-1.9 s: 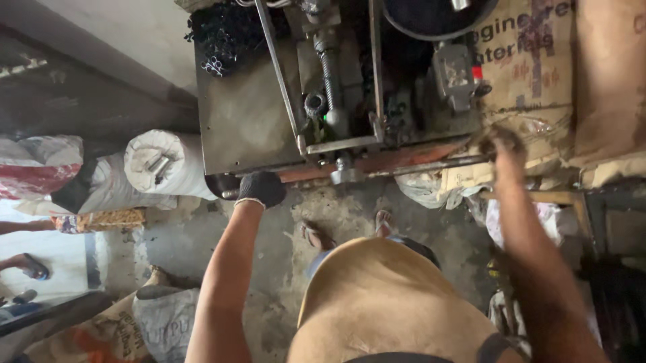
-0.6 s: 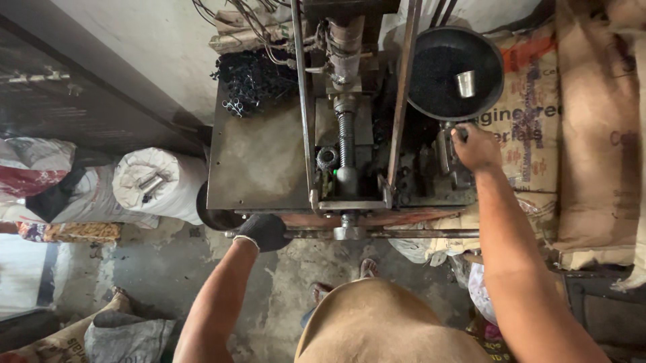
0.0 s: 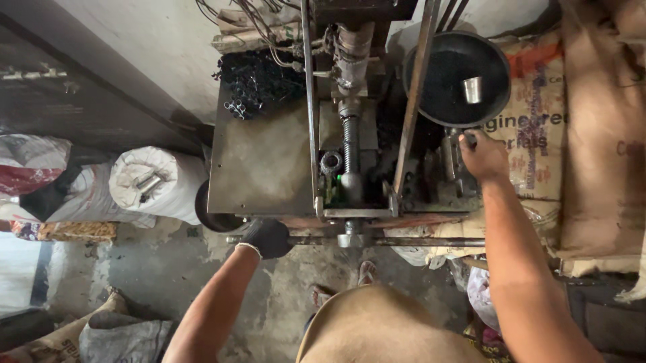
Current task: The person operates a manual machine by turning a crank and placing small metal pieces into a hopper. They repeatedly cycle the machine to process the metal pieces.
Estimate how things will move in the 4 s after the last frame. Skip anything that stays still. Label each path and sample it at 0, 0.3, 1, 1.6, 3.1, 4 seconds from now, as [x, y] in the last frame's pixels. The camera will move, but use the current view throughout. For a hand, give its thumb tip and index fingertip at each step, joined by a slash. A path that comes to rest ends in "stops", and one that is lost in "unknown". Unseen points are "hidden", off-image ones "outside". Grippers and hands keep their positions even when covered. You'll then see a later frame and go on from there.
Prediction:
black switch lever: [470, 139] [470, 141] [473, 140] [474, 141] [483, 183] [487, 192]
left hand: [290, 243]/[278, 243] [293, 243]/[278, 246] [294, 243]/[279, 244] [296, 245]/[280, 246] [294, 236]/[284, 232] [272, 236]/[259, 229]
right hand: [461, 138]/[468, 132] [461, 138]/[469, 131] [464, 136]/[470, 131] [466, 138]/[472, 131] [487, 177]/[486, 168] [497, 184]/[499, 177]

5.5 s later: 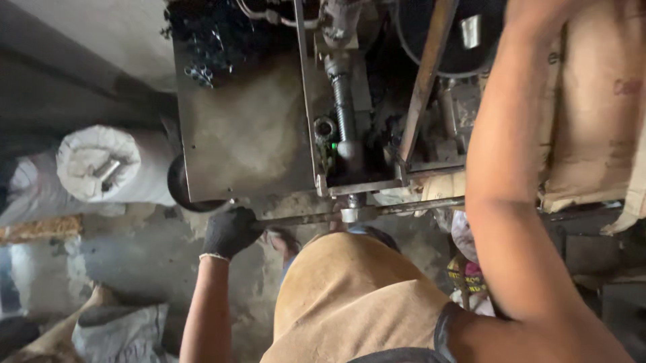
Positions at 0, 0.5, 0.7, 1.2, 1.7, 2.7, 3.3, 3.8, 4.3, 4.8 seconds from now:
long steel crank bar: [357, 214] [358, 206] [359, 205] [359, 206] [367, 211] [335, 231] [394, 218] [397, 214] [382, 226] [382, 226]
layered metal mold block: hidden hidden hidden hidden hidden [319, 62] [319, 62] [319, 62] [318, 70] [265, 100]
left hand: [261, 226]/[252, 225] [261, 228]/[249, 224] [262, 228]/[250, 223] [260, 225]/[251, 221] [267, 231]/[255, 230] [256, 203]/[259, 190] [241, 192]/[244, 185] [275, 144]/[275, 132] [315, 62]/[294, 46] [265, 114]/[244, 89]

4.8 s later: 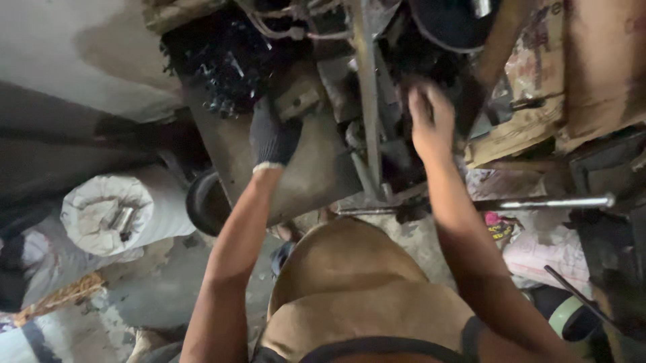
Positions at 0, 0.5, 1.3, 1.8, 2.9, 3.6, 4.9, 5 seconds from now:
layered metal mold block: [297, 101] [280, 157] [312, 140] [308, 157] [270, 182] [270, 179] [272, 171] [273, 170]
square metal mold plate: [301, 108] [291, 155] [322, 142] [317, 159] [303, 155] [303, 155] [286, 168] [288, 167]
small black molded piece: hidden hidden hidden hidden [305, 150] [290, 57] hidden hidden
left hand: [301, 116]/[271, 94] [299, 178]/[262, 132] [322, 157]/[325, 109] [319, 170]/[318, 131] [292, 202]/[242, 160] [293, 201]/[249, 157] [274, 196]/[267, 146] [285, 195]/[265, 151]
right hand: [415, 92]/[411, 83] [414, 151]/[418, 149] [403, 157]/[407, 156] [404, 149]/[408, 147] [317, 146]/[321, 141] [297, 45]/[299, 40] [276, 190]/[284, 142] [283, 191]/[292, 145]

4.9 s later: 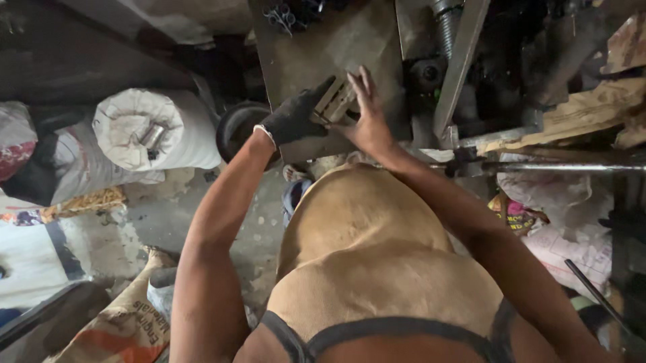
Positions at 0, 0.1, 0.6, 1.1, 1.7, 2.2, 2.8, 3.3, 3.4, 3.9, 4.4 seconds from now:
long steel crank bar: [510, 167] [510, 167] [510, 167] [510, 167] [510, 167] [491, 191] [417, 189] [443, 176] [452, 169] [472, 162] [458, 160]
layered metal mold block: [333, 101] [336, 98] [378, 45] outside outside outside outside outside outside hidden hidden
square metal mold plate: [343, 105] [346, 103] [385, 54] [401, 31] [420, 4] outside hidden hidden hidden hidden hidden
left hand: [324, 133]/[328, 78] [337, 133]/[326, 82] [382, 72]/[361, 45] [414, 14]/outside [405, 16]/outside [396, 4]/outside [366, 20]/outside [309, 139]/[306, 121] [310, 140]/[307, 124] [354, 169]/[353, 150] [363, 186]/[346, 186]
right hand: [329, 126]/[350, 73] [338, 127]/[358, 78] [490, 113]/[511, 101] [484, 108]/[497, 103] [590, 190]/[614, 190] [545, 221]/[503, 186] [388, 224]/[380, 202] [395, 175]/[392, 175] [373, 192]/[365, 189] [606, 143]/[604, 143] [639, 109]/[631, 110]

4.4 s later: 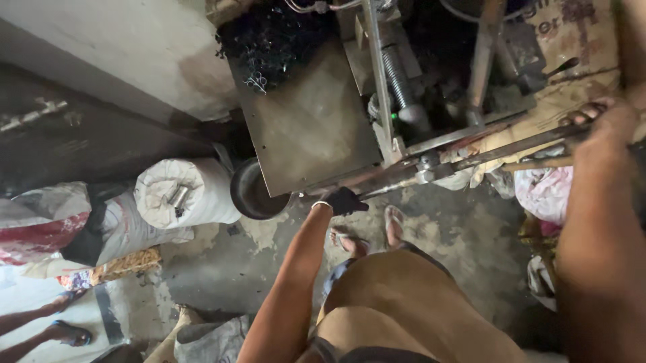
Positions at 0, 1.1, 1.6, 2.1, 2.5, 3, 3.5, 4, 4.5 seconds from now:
long steel crank bar: [449, 168] [423, 156] [419, 169] [424, 175] [426, 176] [433, 176] stops
black switch lever: [565, 66] [565, 66] [548, 48] [533, 31] [541, 30] stops
left hand: [367, 208]/[352, 211] [360, 187]/[347, 183] [355, 198]/[346, 194] [367, 206]/[350, 203] [369, 200]/[354, 203] [372, 200]/[360, 204] [376, 197]/[362, 204] [380, 195]/[363, 202] [385, 196]/[366, 204]
right hand: [606, 91]/[597, 94] [556, 101]/[555, 94] [536, 44]/[538, 31] [525, 30]/[528, 26] [528, 28]/[531, 26] [531, 25]/[534, 22] stops

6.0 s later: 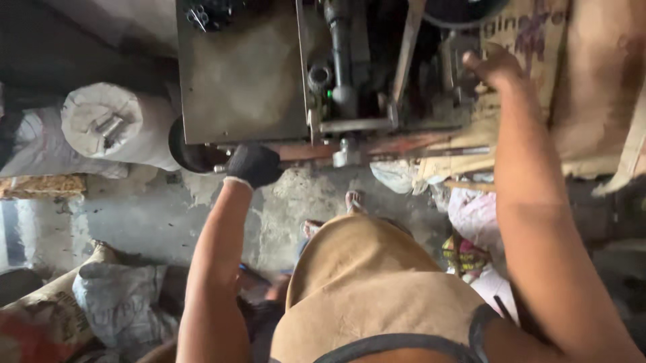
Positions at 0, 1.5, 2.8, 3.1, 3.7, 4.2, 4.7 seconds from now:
long steel crank bar: [351, 158] [349, 162] [355, 154] [355, 156] [376, 157] [363, 157] [372, 175]
black switch lever: [476, 63] [500, 74] stops
left hand: [280, 168]/[270, 164] [258, 162]/[246, 163] [257, 168]/[248, 164] [259, 166]/[249, 164] [275, 170]/[266, 174] [290, 172]/[294, 159] [235, 135]/[238, 129]
right hand: [470, 60]/[480, 60] outside unknown

